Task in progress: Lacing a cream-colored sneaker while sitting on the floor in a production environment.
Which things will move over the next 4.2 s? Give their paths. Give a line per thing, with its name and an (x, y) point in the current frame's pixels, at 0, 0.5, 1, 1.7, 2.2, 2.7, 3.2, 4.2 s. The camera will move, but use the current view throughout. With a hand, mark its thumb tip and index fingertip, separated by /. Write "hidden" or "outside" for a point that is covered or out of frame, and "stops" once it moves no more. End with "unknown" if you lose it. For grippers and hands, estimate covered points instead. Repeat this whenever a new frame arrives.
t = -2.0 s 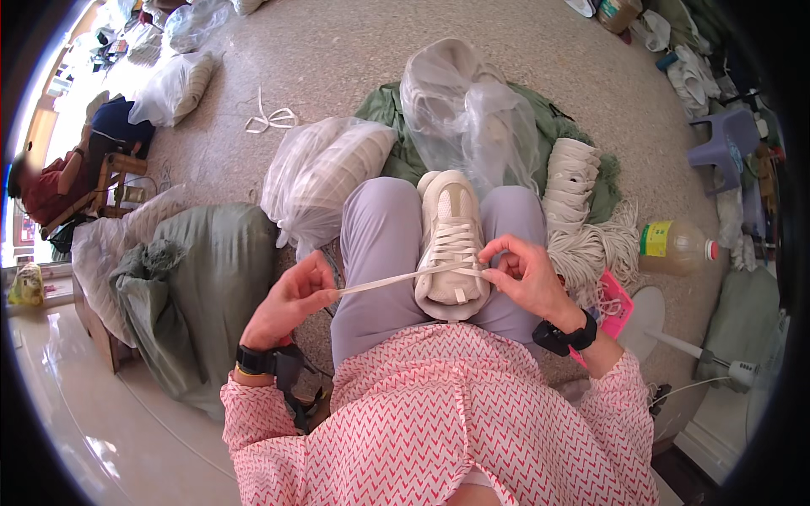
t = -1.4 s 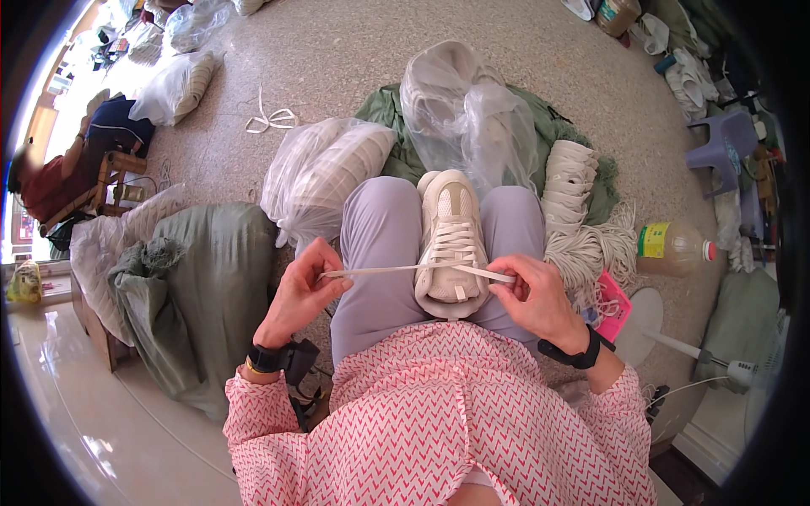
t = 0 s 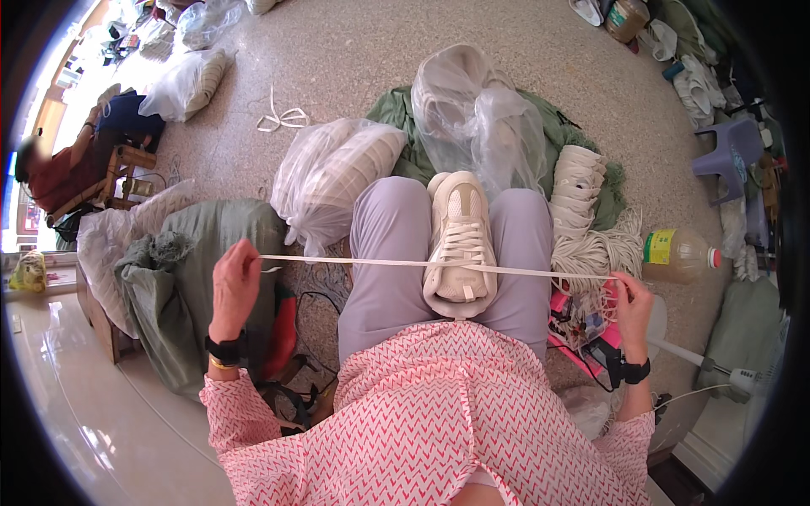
left hand: (256, 260)/(251, 260) (213, 255)/(207, 254) (215, 248)/(210, 248) (374, 293)/(369, 291) (416, 268)/(410, 267) (416, 263)/(412, 260) (426, 260)/(420, 257) (434, 257)/(427, 255)
right hand: (620, 281)/(617, 273) (634, 276)/(630, 268) (626, 274)/(623, 272) (537, 271)/(525, 272) (497, 260)/(490, 249) (491, 265)/(489, 254) (496, 262)/(496, 254) (492, 279)/(497, 258)

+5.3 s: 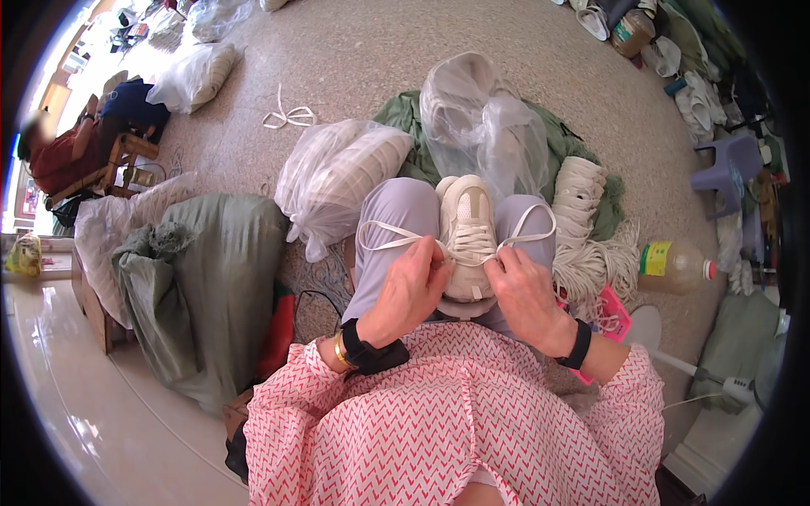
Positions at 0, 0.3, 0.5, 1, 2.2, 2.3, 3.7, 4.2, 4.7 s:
left hand: (448, 267)/(436, 260) (447, 276)/(435, 264) (441, 274)/(435, 265) (440, 276)/(431, 269) (401, 263)/(392, 258) (411, 262)/(402, 257) (438, 268)/(430, 263) (439, 261)/(429, 253) (426, 272)/(411, 255)
right hand: (502, 284)/(498, 271) (475, 286)/(477, 279) (456, 273)/(460, 265) (493, 292)/(501, 291) (548, 287)/(553, 276) (537, 284)/(544, 271) (507, 255)/(501, 253) (514, 267)/(510, 259) (519, 296)/(520, 285)

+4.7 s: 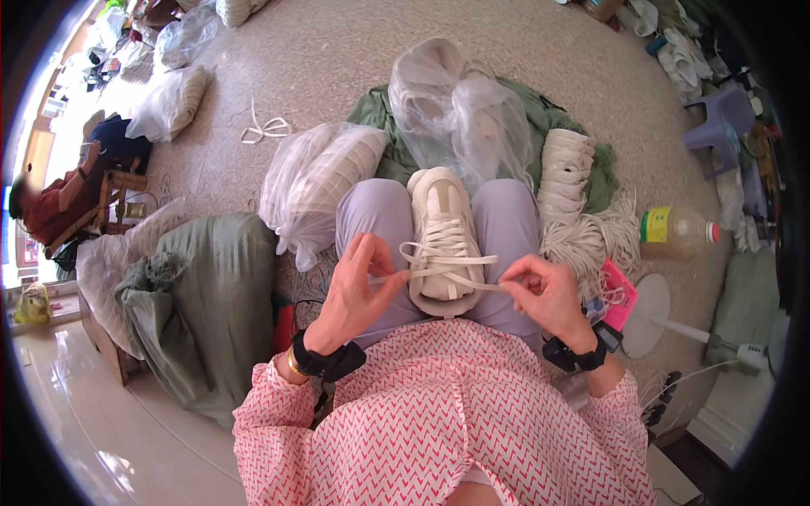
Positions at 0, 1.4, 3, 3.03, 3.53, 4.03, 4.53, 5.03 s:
left hand: (403, 274)/(385, 260) (297, 286)/(290, 285) (403, 274)/(396, 274) (402, 273)/(396, 273) (404, 267)/(396, 269) (408, 266)/(400, 266) (415, 264)/(408, 264) (417, 267)/(408, 265)
right hand: (505, 287)/(506, 275) (568, 270)/(564, 266) (484, 262)/(484, 257) (484, 262)/(484, 257) (478, 262)/(478, 256) (481, 262)/(489, 255) (489, 266)/(495, 261) (480, 276)/(485, 259)

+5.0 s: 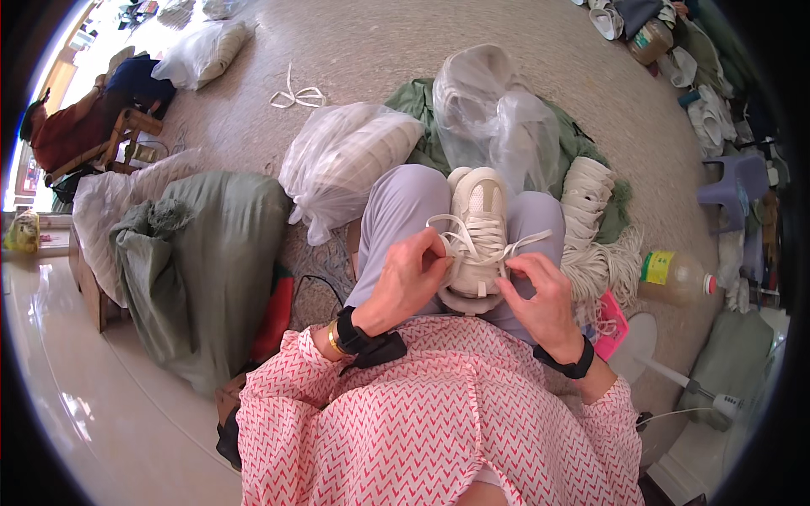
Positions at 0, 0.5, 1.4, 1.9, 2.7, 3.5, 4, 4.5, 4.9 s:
cream sneaker without laces: (458, 177) (458, 177) (458, 177) (458, 177) (458, 177) (458, 177) (458, 177) (458, 177) (463, 201)
left hand: (447, 259)/(438, 256) (450, 258)/(444, 254) (445, 266)/(441, 259) (445, 266)/(441, 260) (446, 262)/(440, 256) (443, 253)/(441, 249) (433, 251)/(422, 244) (454, 321)/(453, 300) (456, 313)/(457, 294)
right hand: (505, 279)/(513, 264) (507, 291)/(504, 273) (462, 267)/(465, 262) (466, 273)/(474, 274) (523, 271)/(525, 267) (519, 285)/(526, 278) (505, 287)/(514, 273) (508, 277)/(512, 269) (505, 261)/(509, 252)

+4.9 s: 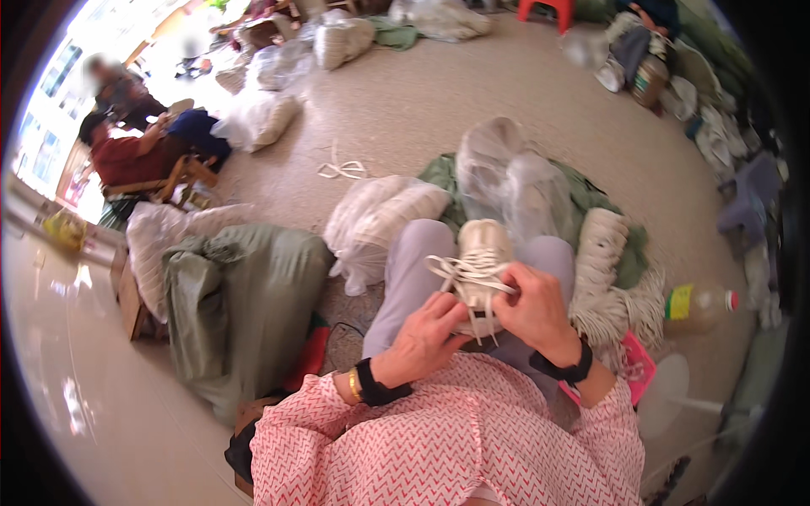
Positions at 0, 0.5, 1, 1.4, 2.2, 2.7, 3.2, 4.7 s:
cream sneaker with laces: (481, 272) (436, 256) (469, 245) (491, 237) (510, 255) (510, 255) (506, 250) (501, 249)
flat cream shoelace: (475, 271) (412, 230) (451, 236) (469, 231) (497, 230) (502, 235) (494, 239) (490, 240)
cream sneaker without laces: (478, 250) (487, 274) (478, 309) (489, 310) (478, 298) (480, 301) (478, 306) (477, 309)
left hand: (467, 338)/(467, 317) (424, 299)/(411, 273) (460, 292)/(442, 253) (485, 290)/(473, 268) (246, 149)/(223, 142) (371, 217)/(362, 215) (468, 254)/(463, 247) (465, 256)/(473, 246)
right hand: (507, 289)/(511, 280) (505, 326)/(507, 304) (495, 327)/(496, 303) (502, 307)/(502, 288) (527, 290)/(522, 284) (529, 291)/(525, 287) (517, 299)/(514, 294) (514, 302)/(509, 296)

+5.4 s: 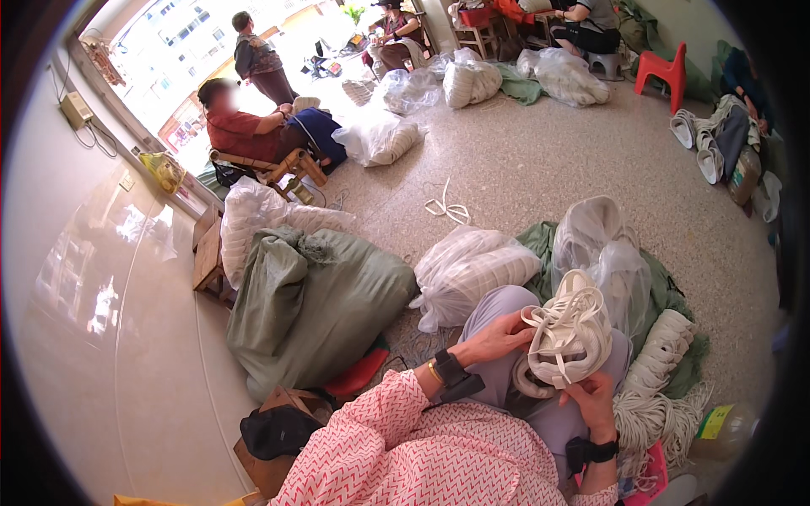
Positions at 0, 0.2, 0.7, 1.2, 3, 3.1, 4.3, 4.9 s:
left hand: (536, 329)/(547, 321) (537, 330)/(546, 321) (536, 329)/(546, 321) (536, 330)/(547, 322) (533, 338)/(547, 320) (533, 338)/(548, 320) (539, 357)/(547, 323) (540, 348)/(549, 317)
right hand: (564, 384)/(562, 379) (565, 383)/(562, 378) (563, 384)/(562, 377) (563, 384)/(561, 379) (562, 384)/(560, 377) (562, 384)/(560, 377) (568, 385)/(569, 369) (592, 373)/(598, 366)

